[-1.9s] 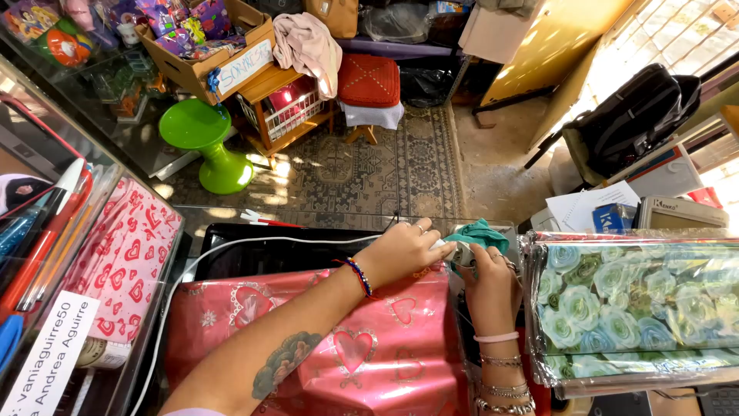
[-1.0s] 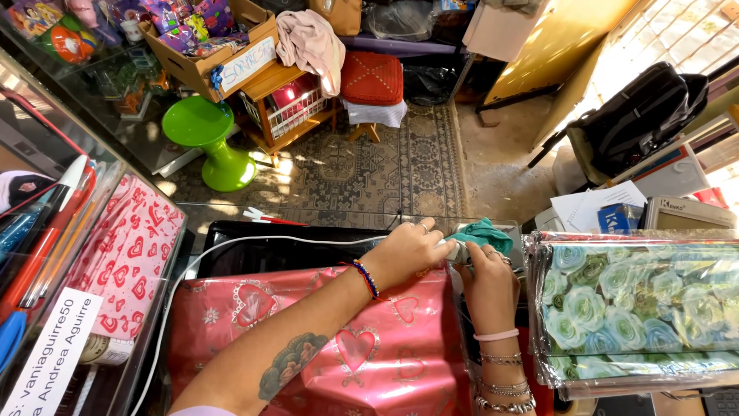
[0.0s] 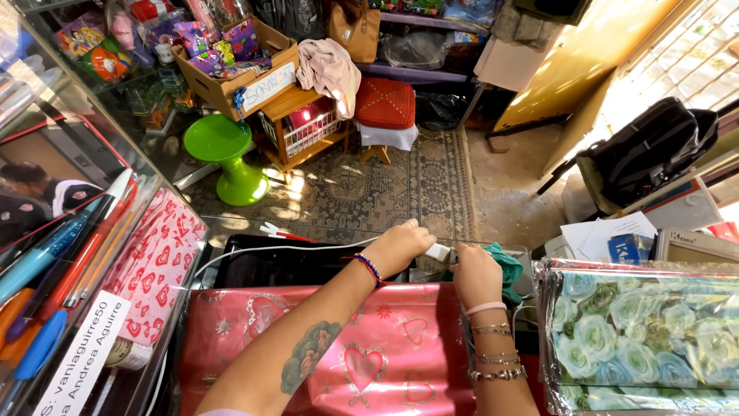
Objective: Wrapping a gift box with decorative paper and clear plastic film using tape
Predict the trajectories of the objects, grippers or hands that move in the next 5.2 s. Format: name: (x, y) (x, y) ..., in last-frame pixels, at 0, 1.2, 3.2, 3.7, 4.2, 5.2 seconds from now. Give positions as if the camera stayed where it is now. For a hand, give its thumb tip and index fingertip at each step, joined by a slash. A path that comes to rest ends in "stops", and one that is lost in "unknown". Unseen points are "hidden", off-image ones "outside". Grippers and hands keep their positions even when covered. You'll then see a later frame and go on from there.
pink heart-print wrapping paper: (344, 358) (344, 358) (346, 379) (335, 409) (344, 378) (360, 394)
slim white charger with cable: (438, 252) (416, 244) (405, 243) stops
gray extension cord: (454, 257) (438, 250) stops
left hand: (416, 247)/(424, 246) (413, 241)/(399, 237) outside outside outside (337, 397)/(323, 343)
right hand: (455, 269)/(456, 252) (440, 287)/(441, 274) outside unknown

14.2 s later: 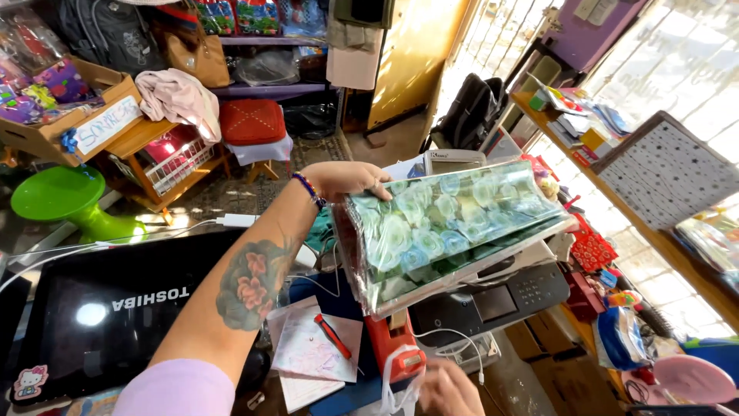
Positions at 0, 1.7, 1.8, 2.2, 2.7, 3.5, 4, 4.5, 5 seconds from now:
green and blue rose-print wrapping paper: (453, 229) (359, 243) (314, 253) (209, 338) (216, 337) (218, 338) (181, 356) (169, 360) (164, 346)
left hand: (390, 200)/(397, 200) outside/(270, 348) outside/(233, 363) outside outside outside outside outside outside/(252, 399)

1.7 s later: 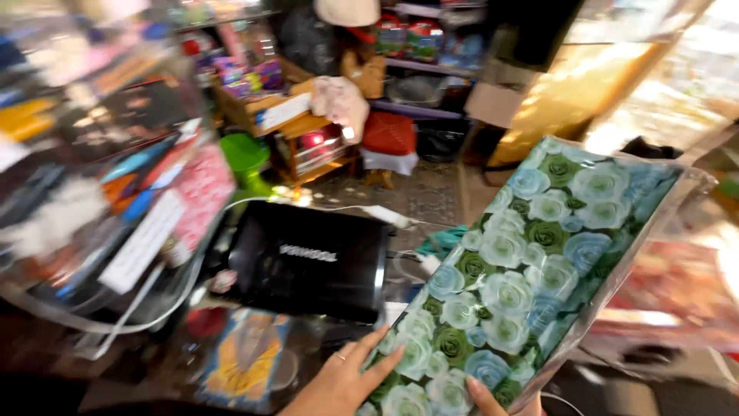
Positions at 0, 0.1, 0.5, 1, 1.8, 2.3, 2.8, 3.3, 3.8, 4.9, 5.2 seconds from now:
green and blue rose-print wrapping paper: (520, 277) (466, 270) (351, 309) (349, 310) (341, 312) (312, 314) (304, 313) (303, 300) (313, 303) (300, 296) (301, 294)
left hand: outside/(406, 339) outside/(374, 338) outside/(305, 359) outside/(316, 385) (260, 406)/(253, 386) outside/(202, 410) outside outside/(357, 377) (217, 369)/(232, 364) (312, 390)/(322, 384) (299, 376)/(282, 408)

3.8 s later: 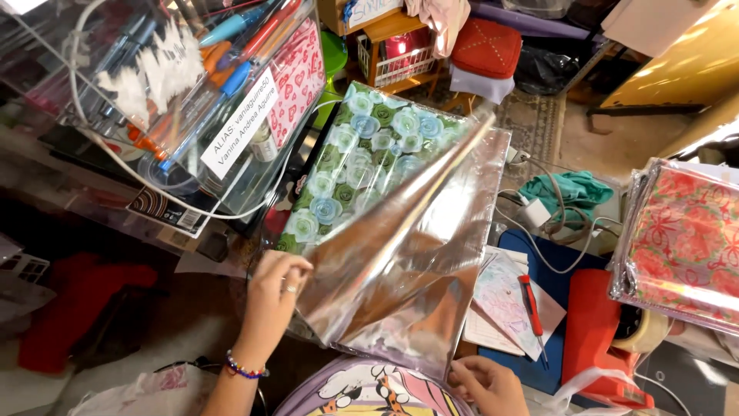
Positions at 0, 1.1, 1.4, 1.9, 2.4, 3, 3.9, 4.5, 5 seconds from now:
green and blue rose-print wrapping paper: (393, 225) (383, 216) (383, 214) (391, 235) (400, 223) (401, 223) (392, 224) (382, 221) (379, 228)
left hand: (295, 271)/(309, 270) (386, 312)/(394, 308) (372, 296)/(352, 320) (358, 318)/(373, 307) (281, 286)/(279, 284) (287, 279)/(286, 287) (293, 295)/(308, 292) (315, 303)/(333, 300) (409, 350)/(400, 351)
right hand: (455, 362)/(451, 369) (460, 364)/(436, 334) (444, 359)/(429, 340) (488, 344)/(478, 322) (470, 350)/(482, 318) (472, 347)/(478, 327) (469, 346)/(482, 322) (469, 349)/(483, 330) (463, 332)/(445, 350)

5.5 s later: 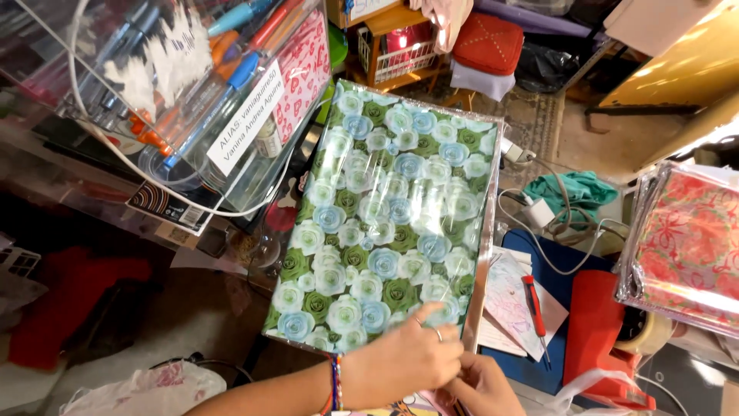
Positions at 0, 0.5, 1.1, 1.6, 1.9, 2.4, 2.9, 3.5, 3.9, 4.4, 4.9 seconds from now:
green and blue rose-print wrapping paper: (387, 222) (383, 223) (376, 213) (380, 215) (386, 207) (386, 204) (384, 204) (374, 201) (369, 202) (372, 202) (380, 211)
left hand: (436, 353)/(439, 364) (419, 324)/(391, 331) (404, 277)/(392, 275) (391, 273)/(389, 259) (388, 278)/(389, 267) (386, 279)/(389, 269) (387, 269)/(390, 263) stops
right hand: (438, 373)/(436, 380) (407, 344)/(416, 355) (381, 324)/(399, 335) (559, 219)/(556, 199) (579, 192)/(577, 182) (590, 186)/(585, 190) (577, 163)/(582, 163) (531, 151)/(534, 149) (571, 175)/(567, 181) (587, 190)/(585, 179) (570, 200)/(599, 192)

